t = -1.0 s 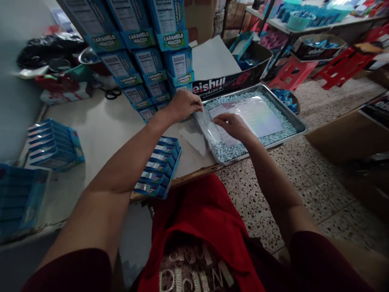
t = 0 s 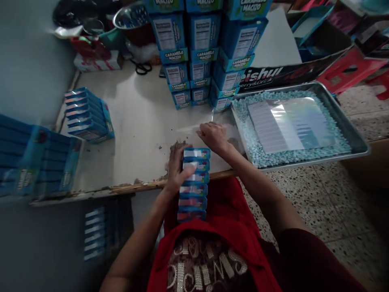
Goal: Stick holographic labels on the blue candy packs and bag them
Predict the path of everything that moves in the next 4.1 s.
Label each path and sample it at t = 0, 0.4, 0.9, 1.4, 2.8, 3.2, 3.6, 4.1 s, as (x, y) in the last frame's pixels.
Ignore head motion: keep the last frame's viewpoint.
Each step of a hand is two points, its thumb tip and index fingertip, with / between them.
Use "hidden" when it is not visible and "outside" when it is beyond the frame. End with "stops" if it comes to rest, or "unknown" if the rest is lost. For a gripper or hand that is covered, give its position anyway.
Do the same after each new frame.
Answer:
blue display tray of candy packs: (195, 175) (199, 186) (199, 186) (199, 186) (198, 189) (197, 193) (196, 190) (204, 195)
clear plastic bag: (198, 130) (191, 140) (198, 141) (199, 148) (196, 145) (187, 155) (182, 155) (192, 165)
right hand: (201, 130)/(202, 132) (193, 143)/(193, 144) (196, 150)/(199, 149) (212, 158)/(210, 161) (215, 185)/(212, 186) (214, 179)/(211, 180) (211, 179)/(207, 180) (219, 188)/(216, 188)

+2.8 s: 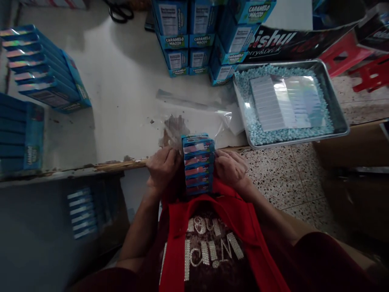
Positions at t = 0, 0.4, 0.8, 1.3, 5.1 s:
blue display tray of candy packs: (198, 165) (196, 169) (195, 167) (203, 171) (188, 129)
clear plastic bag: (193, 122) (187, 135) (183, 134) (196, 148) (189, 131)
left hand: (176, 153)/(176, 159) (180, 157)/(181, 158) (181, 164)/(181, 165) (187, 165)/(186, 169) (198, 162)/(165, 129)
right hand: (216, 160)/(212, 162) (215, 155)/(210, 156) (210, 156)/(206, 156) (219, 163)/(214, 165) (193, 164)/(204, 127)

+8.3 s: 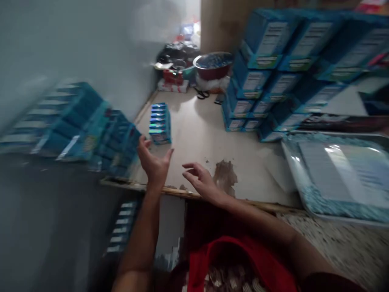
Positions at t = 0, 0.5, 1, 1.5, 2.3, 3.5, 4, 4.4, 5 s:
blue display tray of candy packs: (160, 123) (191, 152) (227, 185) (234, 189) (238, 208) (236, 210) (231, 208) (230, 207) (227, 210)
clear plastic bag: hidden (299, 173) (289, 162) (298, 167) (220, 164) (242, 176) (236, 183) (236, 184) (233, 185)
right hand: (182, 171)/(180, 166) (315, 204)/(309, 203) (288, 175)/(278, 174) (302, 161)/(318, 173) (226, 163)/(225, 165) (256, 191)/(251, 194) (255, 212)/(250, 208) (253, 210)/(248, 206) (247, 206)/(242, 203)

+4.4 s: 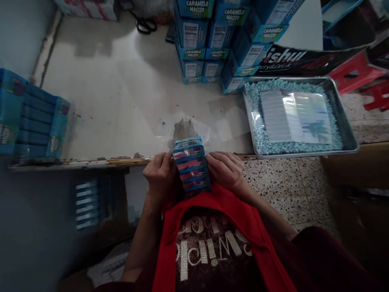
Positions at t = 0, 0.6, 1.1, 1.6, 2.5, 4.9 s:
blue display tray of candy packs: (191, 165) (189, 167) (188, 166) (188, 167) (189, 168) (202, 173)
clear plastic bag: (187, 140) (185, 141) (187, 142) (186, 144) (190, 156) (210, 138)
left hand: (171, 158)/(172, 158) (176, 154)/(168, 150) (170, 160)/(170, 166) (175, 165)/(174, 171) (175, 168)/(173, 175) (184, 159)/(199, 159)
right hand: (208, 163)/(203, 160) (205, 160)/(199, 158) (205, 156)/(201, 155) (207, 162)/(205, 162) (205, 168)/(206, 159) (228, 155)/(213, 139)

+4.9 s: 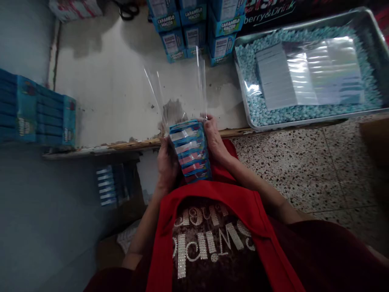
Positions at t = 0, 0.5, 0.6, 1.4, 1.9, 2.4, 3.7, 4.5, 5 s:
blue display tray of candy packs: (190, 151) (190, 152) (186, 149) (184, 118) (187, 116) (189, 117) (186, 112) (181, 106) (182, 110)
left hand: (163, 134)/(184, 135) (185, 147)/(186, 145) (176, 141)/(181, 141) (168, 116)/(161, 111) (169, 115)/(161, 106) (168, 117)/(170, 114) (187, 152)/(165, 104) (188, 142)/(152, 120) (185, 142)/(156, 120)
right hand: (209, 125)/(198, 113) (204, 148)/(195, 127) (201, 138)/(197, 119) (196, 114)/(197, 102) (195, 112)/(194, 111) (200, 114)/(202, 117) (197, 150)/(198, 101) (189, 142)/(205, 104) (190, 143)/(205, 111)

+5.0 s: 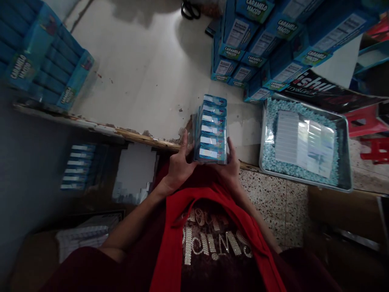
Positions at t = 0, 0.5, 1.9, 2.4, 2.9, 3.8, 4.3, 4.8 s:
blue display tray of candy packs: (211, 130) (211, 129) (149, 97) hidden hidden hidden hidden hidden
clear plastic bag: (211, 131) (210, 132) (150, 100) hidden hidden hidden hidden hidden
clear plastic bag: hidden hidden (272, 133) (272, 133) (272, 133) (318, 105) outside hidden
left hand: (202, 159)/(185, 129) (195, 162)/(189, 146) (135, 117)/(138, 72) unknown
right hand: (207, 162)/(228, 138) (219, 162)/(225, 154) unknown

